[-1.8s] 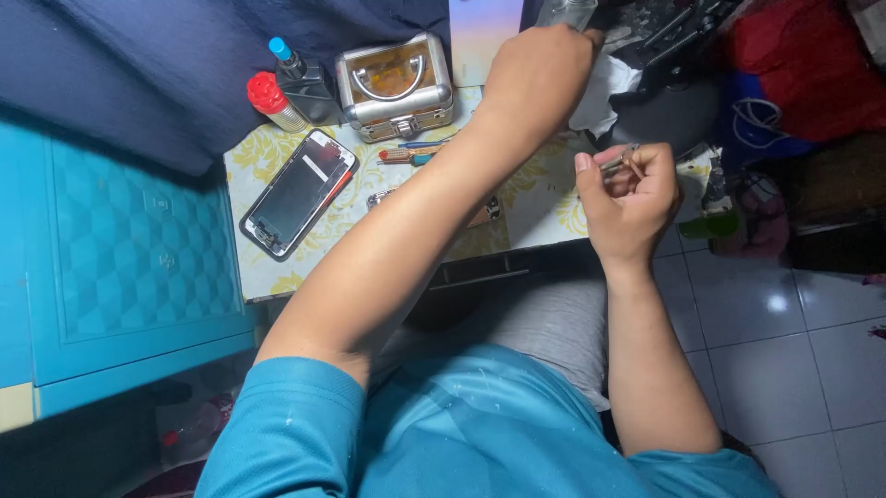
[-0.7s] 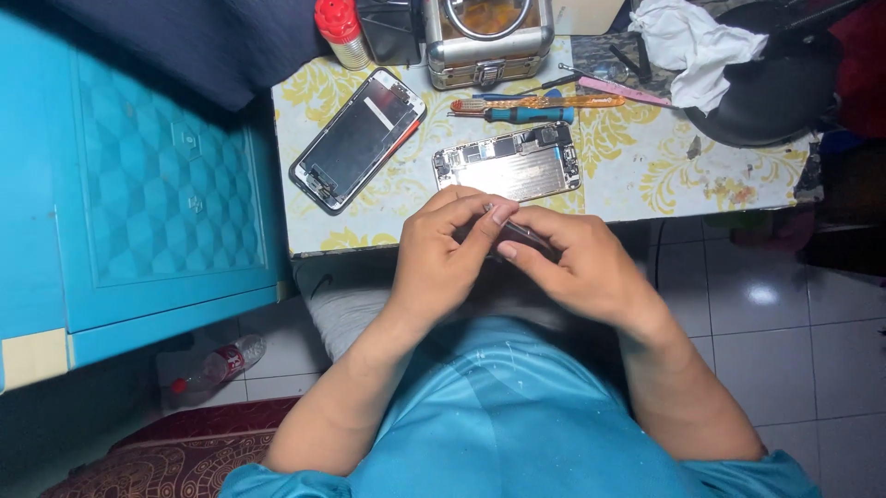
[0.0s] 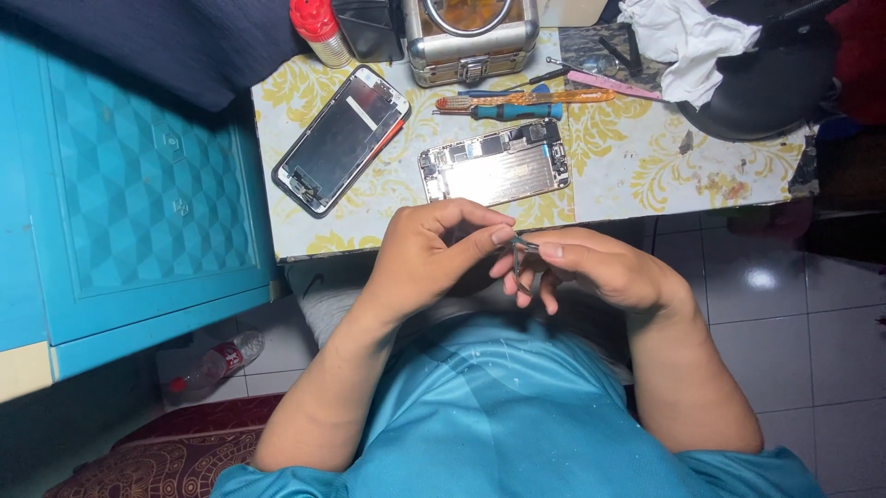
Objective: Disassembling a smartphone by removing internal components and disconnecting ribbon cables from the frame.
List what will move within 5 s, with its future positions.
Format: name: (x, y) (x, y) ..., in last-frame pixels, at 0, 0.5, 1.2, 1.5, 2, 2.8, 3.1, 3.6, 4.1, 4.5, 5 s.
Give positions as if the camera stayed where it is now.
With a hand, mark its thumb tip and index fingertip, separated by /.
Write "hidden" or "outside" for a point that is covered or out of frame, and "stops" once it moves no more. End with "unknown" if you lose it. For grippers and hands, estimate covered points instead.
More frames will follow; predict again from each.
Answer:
opened smartphone chassis: (494, 163) (497, 164) (498, 163) (501, 138) (500, 160) stops
small metal nippers: (525, 255) (610, 163) (608, 139) (601, 140) (516, 158) (495, 163) (494, 163) (499, 164) stops
left hand: (506, 233)/(509, 221) (491, 224)/(467, 155) (483, 197)/(462, 128) (466, 169)/(447, 132) (484, 174)/(479, 135) (463, 155)/(481, 119) (462, 152)/(483, 121) (469, 153)/(491, 123) (473, 153)/(497, 133) stops
right hand: (546, 249)/(500, 274) (585, 173)/(589, 178) (573, 148)/(578, 141) (592, 156)/(598, 116) (504, 173)/(519, 127) (488, 165)/(500, 130) (487, 165)/(498, 131) (495, 163)/(499, 124) (494, 160)/(504, 129) (497, 166)/(513, 145) (498, 172)/(526, 155)

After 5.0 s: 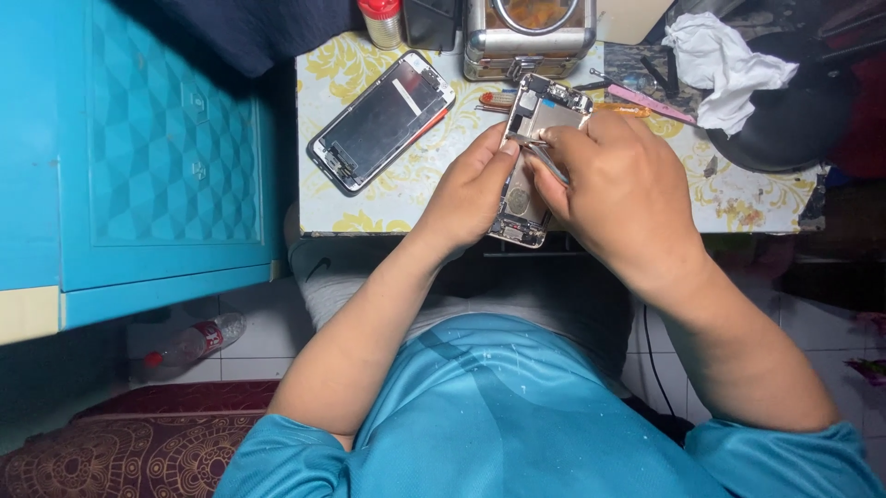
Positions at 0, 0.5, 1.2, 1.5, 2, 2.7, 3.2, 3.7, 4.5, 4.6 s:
small metal nippers: (544, 156) (553, 137) (538, 131) (547, 128) (595, 126) (604, 138) (546, 173) (538, 167) (555, 164) (566, 165)
left hand: (514, 142)/(539, 128) (533, 150)/(551, 143) (520, 140)/(540, 144) (531, 154)/(552, 147) (531, 153)/(551, 148) (526, 150)/(544, 150) (522, 143)/(542, 129) (518, 131)/(536, 157) (510, 163)/(540, 125) (509, 171)/(507, 74)
right hand: (537, 168)/(567, 155) (543, 146)/(579, 109) (531, 144)/(577, 114) (541, 142)/(580, 101) (590, 137)/(579, 124) (629, 119)/(599, 182) (568, 142)/(526, 196) (558, 144)/(520, 192) (570, 173)/(548, 173) (558, 169)/(574, 143)

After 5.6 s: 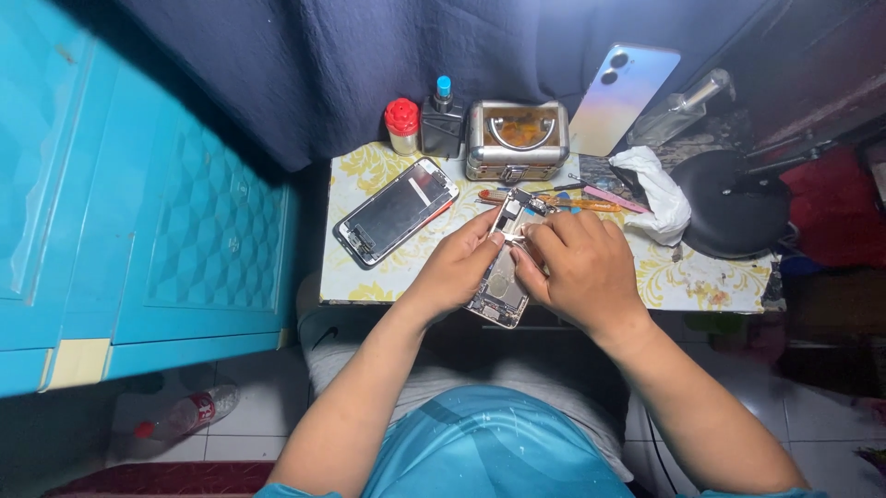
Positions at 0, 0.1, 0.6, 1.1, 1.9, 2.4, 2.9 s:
small metal nippers: (525, 245) (524, 245) (521, 246) (519, 247) (521, 234) (518, 228) (517, 217)
right hand: (517, 251)/(533, 238) (516, 250)/(534, 238) (516, 249)/(535, 238) (519, 249)/(534, 242) (534, 230)/(543, 225) (537, 212)/(545, 213) (536, 200)/(547, 196)

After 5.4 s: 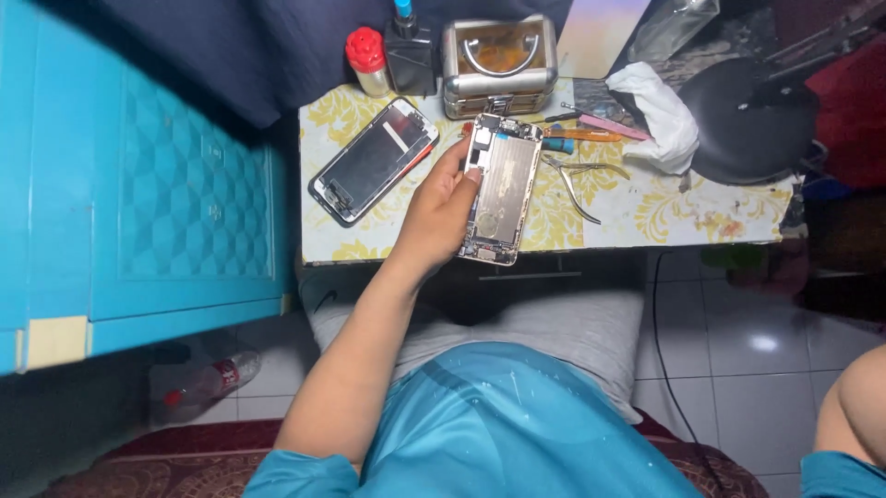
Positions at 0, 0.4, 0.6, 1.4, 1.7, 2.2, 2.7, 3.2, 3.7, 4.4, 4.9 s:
opened smartphone chassis: (500, 190) (506, 194) (500, 196) (498, 200) (498, 203) (497, 203) (495, 210) stops
small metal nippers: (577, 178) (577, 178) (577, 178) (569, 183) (579, 194) (581, 199) (558, 180) (537, 206) (538, 189) (531, 188) (527, 183)
left hand: (478, 175)/(483, 136) (475, 177)/(483, 137) (473, 179)/(481, 142) (472, 184)/(477, 143) (458, 182)/(472, 147) (461, 195)/(474, 149) (475, 214)/(485, 162) (472, 222)/(468, 173) (469, 209)/(472, 133) (478, 204)/(473, 132) (476, 201)/(475, 131)

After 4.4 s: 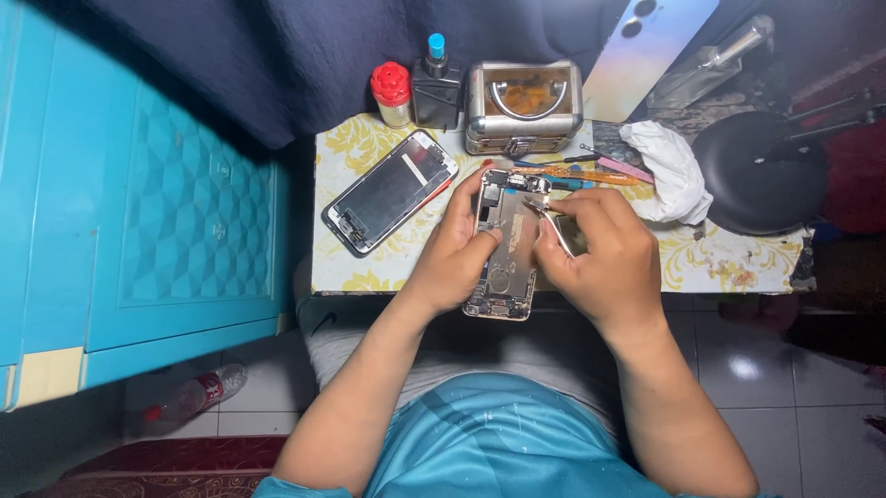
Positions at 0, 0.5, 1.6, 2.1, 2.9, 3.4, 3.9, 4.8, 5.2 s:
small metal nippers: (554, 225) (549, 219) (551, 214) (551, 214) (558, 207) (544, 206) (537, 204) (529, 202) (529, 201)
right hand: (544, 219)/(555, 209) (538, 210)/(550, 204) (536, 203)/(551, 202) (536, 204)/(551, 205) (553, 207)/(566, 201) (552, 203)/(555, 206) (541, 206)/(544, 208) (550, 191)/(552, 203) (542, 193)/(546, 202)

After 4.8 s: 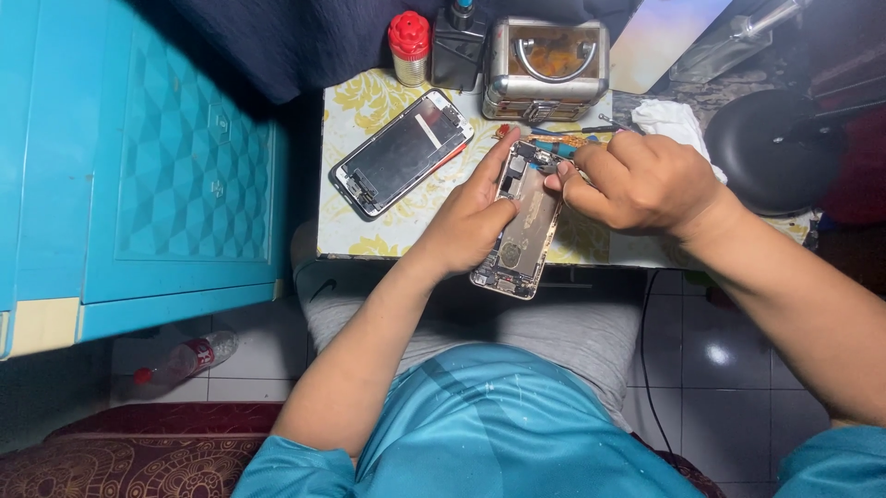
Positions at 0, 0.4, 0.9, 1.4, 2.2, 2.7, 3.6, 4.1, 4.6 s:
opened smartphone chassis: (519, 221) (518, 221) (517, 220) (518, 222) (519, 222) (520, 220) (522, 219) (508, 217) (502, 190)
small metal nippers: (552, 169) (552, 167) (548, 168) (552, 169) (552, 170) (551, 170) (565, 172) (584, 197) (572, 194)
left hand: (512, 212)/(519, 129) (513, 209)/(519, 129) (514, 209)/(519, 128) (516, 210)/(523, 128) (515, 213)/(525, 129) (515, 215)/(527, 131) (514, 212)/(524, 130) (500, 200)/(513, 133) (508, 203)/(501, 148)
right hand: (576, 158)/(577, 170) (568, 160)/(571, 169) (562, 161)/(568, 169) (566, 158)/(572, 169) (562, 163)/(571, 170) (566, 163)/(575, 173) (570, 170)/(581, 172) (580, 191)/(588, 189) (576, 192)/(584, 192)

